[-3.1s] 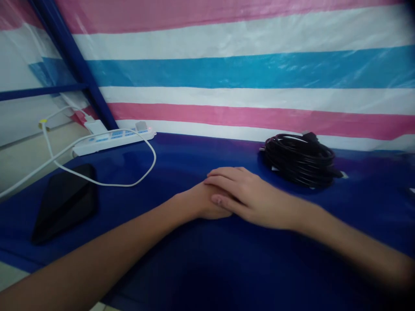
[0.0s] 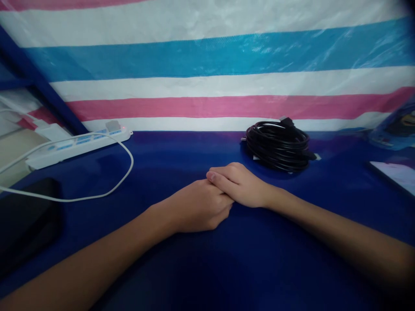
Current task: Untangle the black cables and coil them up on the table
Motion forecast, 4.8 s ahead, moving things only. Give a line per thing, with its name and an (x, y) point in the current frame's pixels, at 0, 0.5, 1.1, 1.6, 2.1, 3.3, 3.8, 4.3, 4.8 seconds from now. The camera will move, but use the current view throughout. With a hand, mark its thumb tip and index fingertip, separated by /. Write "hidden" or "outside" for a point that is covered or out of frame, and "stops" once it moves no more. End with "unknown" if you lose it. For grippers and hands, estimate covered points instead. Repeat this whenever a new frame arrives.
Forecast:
black HDMI cable: (278, 138) (278, 138) (278, 138) (278, 138) (278, 138) (277, 138) (288, 127) (228, 147) (232, 147)
left hand: (229, 207)/(225, 208) (228, 207)/(225, 207) (227, 207)/(222, 209) (226, 209)/(223, 211) (227, 208)/(221, 211) (211, 173)/(216, 171) (215, 177)/(221, 179) (218, 171)/(218, 158) (205, 166)/(205, 146)
right hand: (206, 174)/(221, 188) (207, 174)/(223, 189) (207, 175)/(223, 188) (207, 176)/(223, 189) (208, 175)/(224, 189) (257, 138)/(270, 116) (288, 110)/(291, 112) (224, 173)/(219, 162) (222, 182)/(213, 174)

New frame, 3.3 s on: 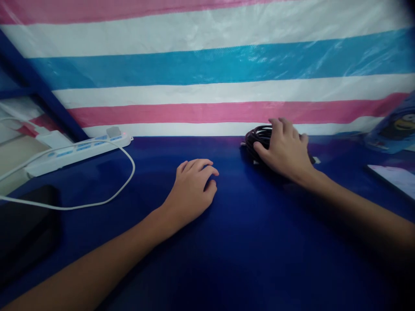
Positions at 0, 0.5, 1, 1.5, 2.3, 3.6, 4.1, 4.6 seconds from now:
black HDMI cable: (276, 143) (286, 132) (228, 152) (232, 152) (241, 149) hidden hidden (307, 124)
left hand: (212, 178)/(217, 176) (217, 182)/(222, 184) (219, 177)/(219, 163) (206, 171)/(206, 151) (207, 176)/(212, 159) (207, 177)/(210, 175) (209, 177)/(210, 175) (209, 177)/(214, 174)
right hand: (256, 143)/(269, 122) (286, 116)/(288, 118) (225, 179)/(220, 167) (224, 187)/(214, 179) (226, 172)/(238, 172) unknown

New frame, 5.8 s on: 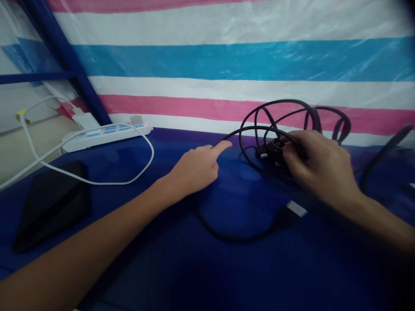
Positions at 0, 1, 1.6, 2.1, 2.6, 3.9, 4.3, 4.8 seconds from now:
black HDMI cable: (285, 151) (276, 146) (275, 140) (286, 149) (274, 154) (290, 148) (288, 147) (292, 152)
left hand: (213, 161)/(231, 145) (263, 197)/(243, 201) (249, 174)/(260, 174) (280, 202)/(269, 180) (257, 146)/(236, 165) (247, 166)/(249, 163) (242, 148)/(247, 152) (258, 160)/(233, 168)
right hand: (283, 148)/(283, 140) (260, 171)/(249, 165) (257, 165)/(250, 175) (261, 202)/(280, 215) (249, 182)/(253, 190) (252, 159)/(276, 174) (253, 153)/(274, 175) (250, 164)/(267, 177)

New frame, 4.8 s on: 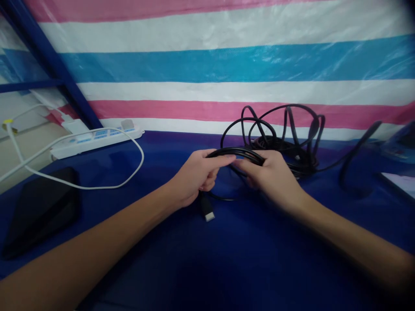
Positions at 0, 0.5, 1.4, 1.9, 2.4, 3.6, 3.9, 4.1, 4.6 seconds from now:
black HDMI cable: (266, 149) (263, 147) (251, 147) (249, 145) (247, 142) (254, 153) (254, 158) stops
left hand: (235, 158)/(215, 166) (235, 162)/(210, 172) (204, 136)/(188, 157) (204, 132)/(188, 153) (193, 133)/(189, 156) (231, 172)/(211, 178) (232, 182)/(213, 190) (232, 169)/(205, 180) (229, 144)/(207, 183)
right hand: (232, 162)/(248, 173) (237, 153)/(243, 159) (214, 204)/(216, 160) (222, 190)/(221, 158) (207, 216)/(207, 163) (227, 177)/(228, 175) (235, 179)/(231, 178) (231, 183)/(229, 177) (231, 174)/(227, 174)

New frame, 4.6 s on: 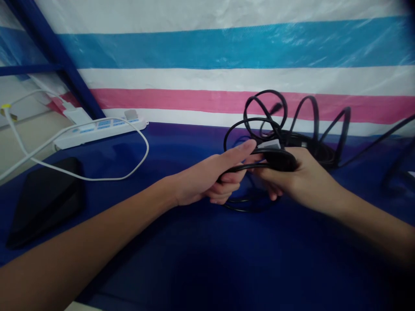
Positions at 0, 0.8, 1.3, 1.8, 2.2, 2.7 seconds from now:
left hand: (251, 133)/(222, 177) (244, 130)/(234, 178) (262, 139)/(234, 171) (300, 174)/(289, 174) (260, 150)/(237, 169) (260, 164)/(244, 184)
right hand: (247, 168)/(240, 168) (250, 169)/(253, 178) (243, 174)/(245, 183) unknown

